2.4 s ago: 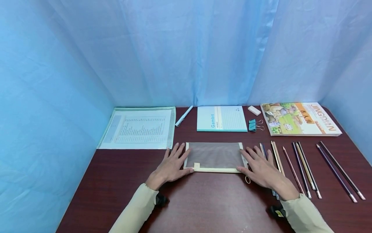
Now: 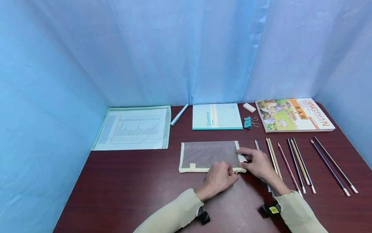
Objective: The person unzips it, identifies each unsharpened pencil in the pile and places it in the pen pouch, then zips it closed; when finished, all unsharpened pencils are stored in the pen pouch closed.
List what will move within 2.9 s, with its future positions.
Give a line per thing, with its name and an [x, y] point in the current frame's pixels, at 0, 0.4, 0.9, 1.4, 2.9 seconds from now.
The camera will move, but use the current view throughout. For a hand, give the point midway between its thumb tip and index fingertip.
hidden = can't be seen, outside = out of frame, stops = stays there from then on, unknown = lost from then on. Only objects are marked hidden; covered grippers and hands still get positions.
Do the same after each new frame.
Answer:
left hand: [236, 176] [226, 175] [198, 172] [174, 175] [194, 169]

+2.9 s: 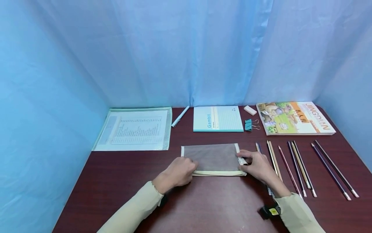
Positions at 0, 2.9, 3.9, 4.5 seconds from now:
mesh zipper pen pouch: [212, 159] [195, 162] [198, 164] [197, 165]
gray unsharpened pencil: [336, 168] [313, 158] [214, 166] [204, 162]
left hand: [195, 171] [203, 174] [208, 175] [207, 175]
right hand: [240, 159] [304, 150] [217, 158] [225, 155]

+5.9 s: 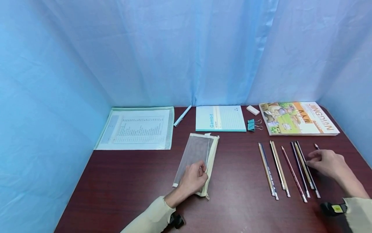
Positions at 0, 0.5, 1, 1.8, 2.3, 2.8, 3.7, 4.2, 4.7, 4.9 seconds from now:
gray unsharpened pencil: hidden hidden [287, 160] [222, 162] [213, 164] hidden hidden hidden hidden hidden

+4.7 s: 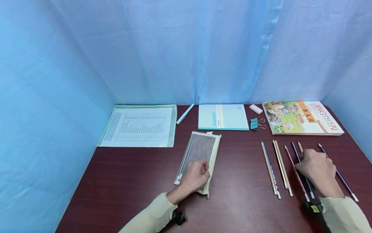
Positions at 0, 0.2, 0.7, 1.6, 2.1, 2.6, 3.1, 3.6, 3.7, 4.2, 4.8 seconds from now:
dark blue unsharpened pencil: [303, 170] [306, 166] [289, 160] [217, 165] [212, 167] hidden hidden hidden hidden hidden hidden
tan unsharpened pencil: [284, 168] [284, 168] [284, 168] [284, 168] [284, 168] [284, 168] [284, 168] [285, 168] [286, 168] [285, 164] [232, 163]
right hand: [305, 165] [306, 161] [287, 152] [220, 155] [217, 154] [241, 155] [286, 157] [288, 161] [288, 162] [284, 156] [237, 153]

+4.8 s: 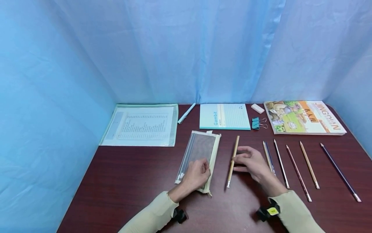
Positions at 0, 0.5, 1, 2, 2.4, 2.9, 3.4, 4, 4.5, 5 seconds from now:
tan unsharpened pencil: [233, 162] [215, 164] [191, 158] stops
dark blue unsharpened pencil: [271, 164] [271, 164] [271, 164] [271, 164] [272, 169] [275, 170] [276, 163] [223, 164] [213, 166] hidden
right hand: [238, 152] [219, 152] [221, 152] [279, 159] [277, 162] [279, 164] [275, 154] [226, 154] [217, 151] [229, 141]

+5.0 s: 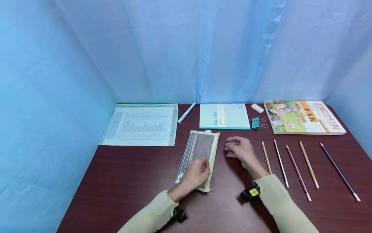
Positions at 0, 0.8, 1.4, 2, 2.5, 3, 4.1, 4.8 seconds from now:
mesh zipper pen pouch: [198, 161] [198, 161] [199, 160] [202, 162] [210, 152] [210, 146] stops
tan unsharpened pencil: [191, 157] [191, 157] [191, 157] [198, 156] [209, 146] [210, 141] stops
left hand: [210, 169] [211, 170] [201, 188] [197, 185] [188, 161] [188, 151] stops
right hand: [229, 141] [220, 134] [219, 135] [231, 143] [243, 153] [243, 153] [188, 169] [182, 171]

